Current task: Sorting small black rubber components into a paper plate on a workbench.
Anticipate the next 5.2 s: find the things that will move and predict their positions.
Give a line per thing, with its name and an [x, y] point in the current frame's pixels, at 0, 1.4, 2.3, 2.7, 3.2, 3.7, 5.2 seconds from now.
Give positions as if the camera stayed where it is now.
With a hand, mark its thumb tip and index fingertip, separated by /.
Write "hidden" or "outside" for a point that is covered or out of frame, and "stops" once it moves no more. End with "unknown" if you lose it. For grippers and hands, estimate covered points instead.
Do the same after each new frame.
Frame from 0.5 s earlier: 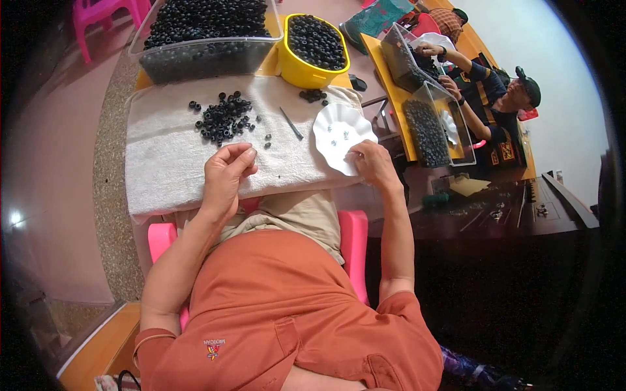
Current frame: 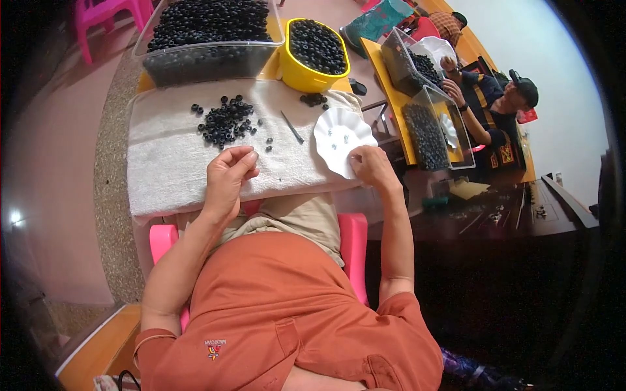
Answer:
small black rubber ring: [270, 140] [270, 140] [270, 140] [271, 139] [269, 141] [270, 142] [269, 157]
tiny translucent insert: [350, 155] [277, 162] [264, 156] [262, 155] hidden hidden hidden
left hand: [251, 154]/[252, 149] [272, 168]/[273, 164] [258, 156]/[259, 153] [255, 155]/[256, 152] unknown
right hand: [356, 158]/[354, 158] [282, 164]/[280, 159] [274, 162]/[271, 153] [280, 140]/[276, 135] [276, 142]/[273, 140] [277, 146]/[273, 142] [271, 162]/[267, 161]

